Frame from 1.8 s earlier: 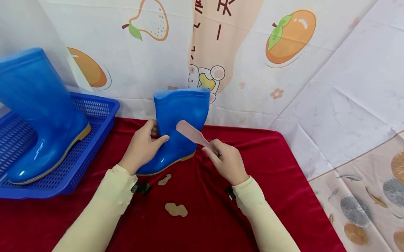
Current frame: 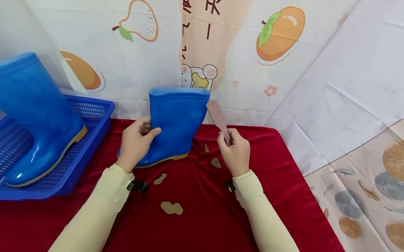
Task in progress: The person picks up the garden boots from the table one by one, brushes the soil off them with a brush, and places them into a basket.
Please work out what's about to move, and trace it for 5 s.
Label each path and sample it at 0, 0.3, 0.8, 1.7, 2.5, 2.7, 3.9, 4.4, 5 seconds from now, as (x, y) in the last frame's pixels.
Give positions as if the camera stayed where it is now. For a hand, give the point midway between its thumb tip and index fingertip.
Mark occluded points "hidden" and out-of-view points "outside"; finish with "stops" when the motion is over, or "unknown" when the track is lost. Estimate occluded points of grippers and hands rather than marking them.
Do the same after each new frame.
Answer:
blue rubber boot: (174, 129) (171, 123) (173, 130) (174, 128) (178, 130) (180, 128) (167, 138) (167, 133) (169, 133)
pink cleaning brush: (220, 122) (222, 121) (217, 125) (218, 124) (216, 125) (217, 124) (208, 126) (209, 126) (198, 130)
left hand: (154, 123) (149, 111) (153, 118) (156, 120) (172, 140) (181, 143) (149, 129) (154, 128) (147, 123)
right hand: (222, 135) (224, 135) (218, 137) (219, 137) (218, 137) (219, 137) (209, 137) (212, 132) (203, 135)

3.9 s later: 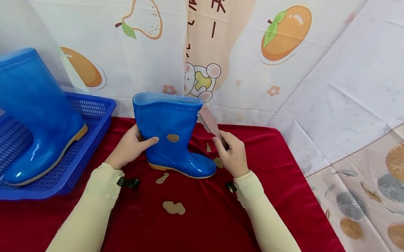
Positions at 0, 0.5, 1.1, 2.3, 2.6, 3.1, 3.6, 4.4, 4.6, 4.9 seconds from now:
blue rubber boot: (169, 137) (170, 132) (172, 133) (169, 129) (172, 130) (171, 130) (171, 132) (169, 132) (167, 132) (165, 129)
pink cleaning brush: (212, 126) (213, 127) (202, 130) (200, 129) (196, 125) (191, 126) (189, 128) (188, 129) (185, 135) (187, 137)
right hand: (212, 137) (216, 132) (206, 135) (205, 136) (201, 133) (195, 134) (194, 135) (193, 136) (191, 138) (193, 140)

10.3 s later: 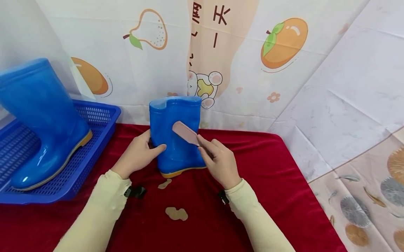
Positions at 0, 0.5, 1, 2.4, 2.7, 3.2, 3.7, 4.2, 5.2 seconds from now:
blue rubber boot: (175, 139) (173, 136) (173, 138) (174, 139) (171, 137) (170, 137) (171, 137) (172, 138) (168, 136)

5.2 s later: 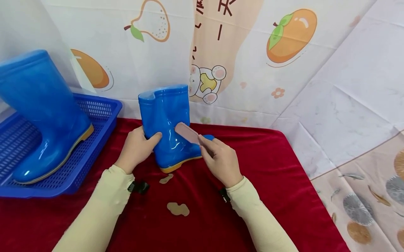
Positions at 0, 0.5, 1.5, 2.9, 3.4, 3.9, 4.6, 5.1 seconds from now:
blue rubber boot: (170, 131) (168, 130) (176, 135) (176, 134) (171, 129) (77, 75) (51, 123) (62, 136)
pink cleaning brush: (193, 137) (191, 141) (210, 129) (219, 129) (219, 128) (217, 130) (212, 132) (211, 133)
left hand: (154, 129) (152, 128) (163, 135) (161, 132) (155, 127) (65, 85) (19, 130) (9, 110)
right hand: (197, 142) (195, 145) (214, 148) (222, 142) (223, 142) (220, 143) (214, 145) (214, 145)

